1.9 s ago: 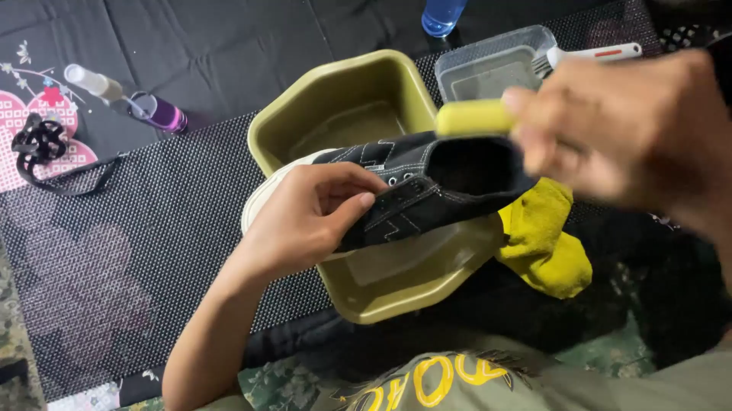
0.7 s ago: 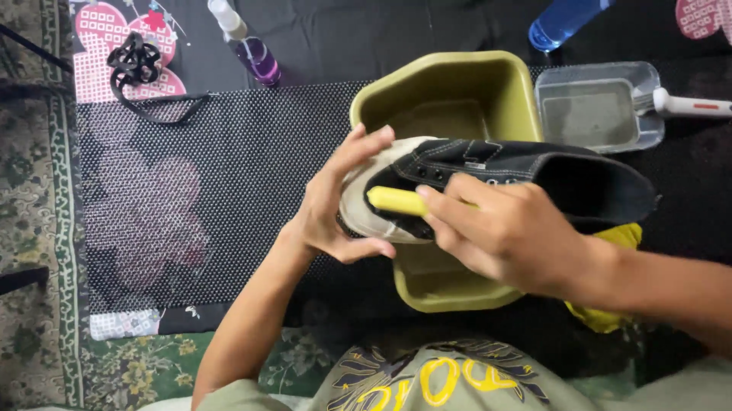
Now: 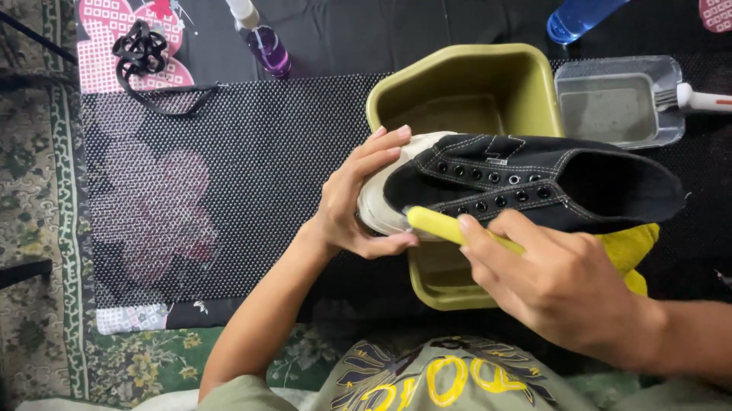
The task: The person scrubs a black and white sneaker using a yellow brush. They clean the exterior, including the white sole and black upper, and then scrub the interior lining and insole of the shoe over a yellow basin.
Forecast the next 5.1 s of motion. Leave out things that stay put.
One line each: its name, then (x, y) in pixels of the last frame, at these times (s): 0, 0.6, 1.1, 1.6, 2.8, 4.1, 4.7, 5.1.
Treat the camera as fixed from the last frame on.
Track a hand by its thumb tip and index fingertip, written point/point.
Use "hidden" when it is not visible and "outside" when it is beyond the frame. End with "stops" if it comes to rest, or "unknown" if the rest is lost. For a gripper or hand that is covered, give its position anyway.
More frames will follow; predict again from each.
black and white sneaker: (517, 183) (519, 179) (516, 179) (506, 189) (515, 182) (508, 183) (511, 196) (505, 201)
yellow scrub brush: (457, 229) (429, 198) (454, 184) (477, 157) (453, 142) (445, 144) (406, 175) (396, 180)
left hand: (417, 240)/(396, 152) (417, 239)/(397, 152) (417, 241)/(396, 152) (416, 238)/(396, 149) (420, 255)/(380, 134) (418, 245)/(390, 150) (415, 243)/(384, 151) (414, 243)/(382, 152)
right hand: (473, 257)/(462, 223) (443, 218)/(432, 188) (473, 201)/(461, 177) (501, 172)/(485, 151) (475, 147)/(474, 137) (467, 142)/(468, 141) (438, 152)/(436, 162) (423, 168)/(423, 171)

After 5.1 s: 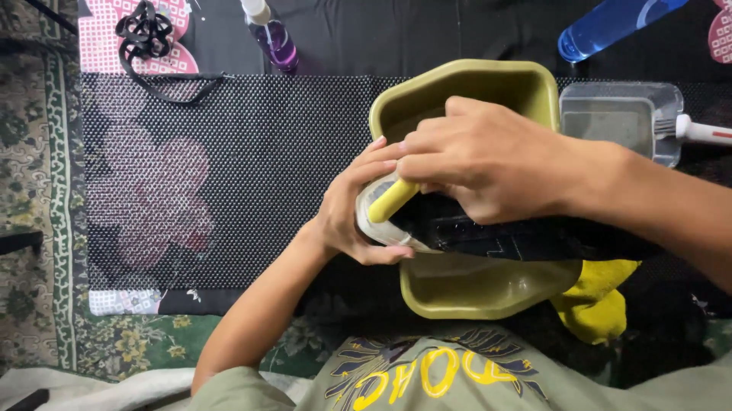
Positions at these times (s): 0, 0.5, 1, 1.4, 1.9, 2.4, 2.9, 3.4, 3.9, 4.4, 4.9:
black and white sneaker: (503, 223) (513, 200) (516, 202) (519, 203) (514, 206) (499, 212) (504, 213) (509, 207) (520, 208) stops
yellow scrub brush: (399, 193) (438, 228) (415, 219) (437, 232) (712, 177) (625, 149) outside (623, 193) (418, 220) (432, 242) (442, 249)
left hand: (412, 254)/(389, 165) (416, 256)/(395, 163) (417, 256)/(397, 166) (419, 255)/(398, 166) stops
right hand: (427, 183)/(426, 187) (448, 252)/(441, 217) (426, 239)/(420, 208) (451, 256)/(443, 224) (721, 191)/outside (624, 166)/(629, 152) outside (630, 219)/(635, 176) (435, 243)/(417, 216) (447, 266)/(429, 238) (459, 277)/(442, 245)

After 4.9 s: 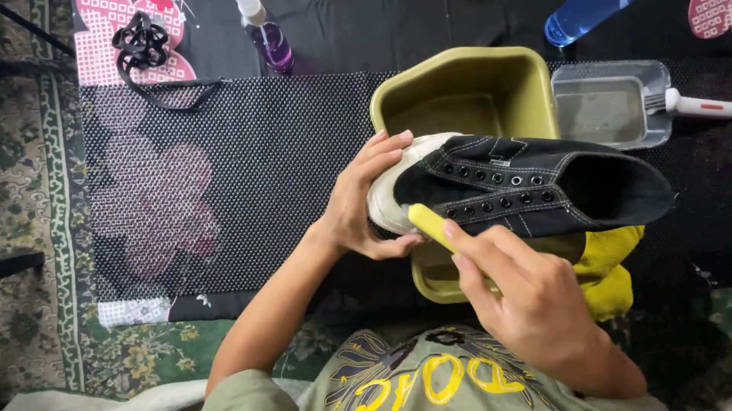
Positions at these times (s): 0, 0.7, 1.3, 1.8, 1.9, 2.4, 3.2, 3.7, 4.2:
black and white sneaker: (519, 185) (518, 178) (498, 199) (495, 198) (505, 189) (499, 185) (511, 183) (514, 180) (498, 184)
yellow scrub brush: (444, 232) (426, 196) (419, 174) (430, 170) (449, 152) (472, 147) (485, 132) (501, 126) (416, 182)
right hand: (463, 258)/(444, 227) (445, 218)/(424, 190) (473, 159)/(419, 181) (486, 150)/(426, 177) (508, 129)/(439, 153) (537, 132)/(462, 146) (535, 125)/(500, 128) (533, 124)/(518, 123) (466, 182)/(411, 188)

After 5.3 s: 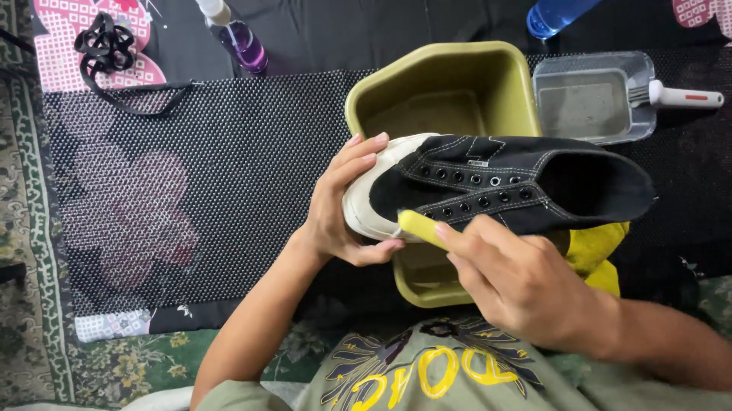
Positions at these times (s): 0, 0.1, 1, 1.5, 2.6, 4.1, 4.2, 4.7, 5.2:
black and white sneaker: (498, 186) (497, 186) (497, 193) (495, 191) (489, 202) (498, 175) (496, 177) (501, 177) (540, 189)
yellow scrub brush: (435, 233) (451, 246) (402, 231) (396, 198) (423, 164) (567, 211) (549, 213) (522, 198) (575, 198)
left hand: (401, 244)/(373, 161) (404, 245)/(371, 160) (401, 245)/(371, 164) (401, 246)/(371, 165) (401, 243)/(372, 159) (525, 236)/(535, 184) (516, 228)/(533, 188) (499, 217)/(520, 192) (531, 222)/(603, 164)
right hand: (456, 259)/(436, 225) (471, 272)/(452, 242) (421, 255)/(401, 227) (415, 223)/(400, 193) (454, 168)/(416, 166) (582, 188)/(592, 191) (576, 196)/(585, 194) (537, 212)/(537, 195) (555, 206)/(565, 204)

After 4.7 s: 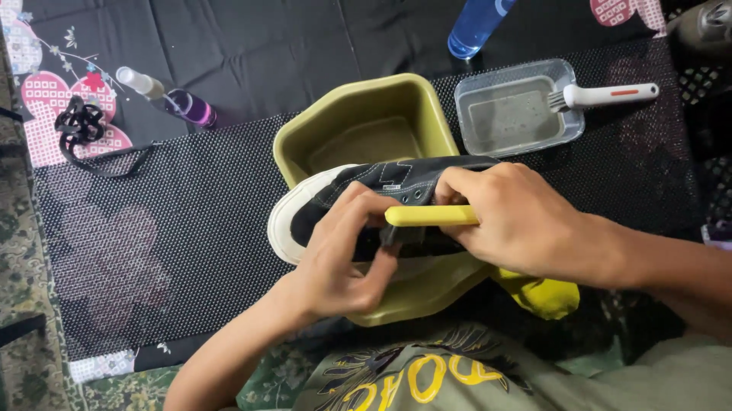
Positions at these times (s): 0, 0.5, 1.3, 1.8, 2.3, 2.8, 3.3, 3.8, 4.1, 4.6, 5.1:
black and white sneaker: (400, 200) (403, 213) (480, 235) (426, 267) (412, 274) (404, 277) (384, 234) (389, 214) (385, 212) stops
yellow scrub brush: (437, 215) (445, 216) (631, 178) (515, 182) (488, 197) (538, 192) (506, 201) (532, 199) (529, 194) (514, 196) (490, 208)
olive-yellow plastic basin: (380, 198) (380, 198) (380, 198) (380, 198) (380, 198) (380, 198) (380, 198) (397, 181) stops
left hand: (387, 239)/(399, 215) (393, 244)/(436, 188) (478, 228)/(441, 223) (353, 379)/(320, 342) unknown
right hand: (452, 226)/(450, 210) (429, 225)/(438, 223) (584, 168)/(605, 175) (488, 194)/(504, 188) (470, 207)/(480, 197) (506, 199)/(514, 195) (485, 209)/(477, 215) (496, 210)/(482, 213) (499, 202)/(494, 205) (528, 208)/(527, 181) (492, 227)/(488, 218)

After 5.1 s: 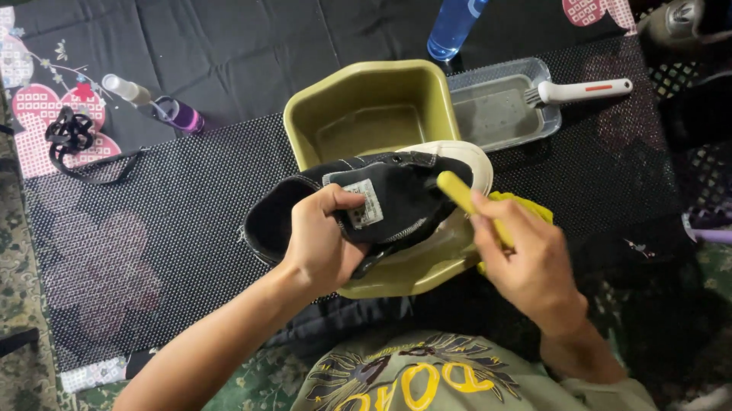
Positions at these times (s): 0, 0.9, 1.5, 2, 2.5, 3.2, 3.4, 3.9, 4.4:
black and white sneaker: (366, 205) (369, 214) (359, 215) (368, 220) (378, 209) (379, 209) (377, 210) (370, 220) (374, 219)
yellow scrub brush: (471, 203) (541, 162) (537, 163) (553, 164) (534, 131) (570, 122) (585, 145) (506, 188) (481, 191)
left hand: (364, 193)/(378, 188) (452, 206)/(437, 165) (464, 146)/(452, 161) (456, 136)/(450, 159) (460, 123)/(431, 150) (453, 121)/(456, 155) (453, 121)/(441, 160) (458, 131)/(421, 151) (457, 124)/(415, 144)
right hand: (474, 222)/(469, 213) (483, 192)/(506, 175) (487, 192)/(508, 179) (501, 176)/(527, 171) (540, 154)/(545, 125) (574, 138)/(578, 119) (584, 158)/(592, 136) (519, 214)/(509, 186) (493, 210)/(486, 188)

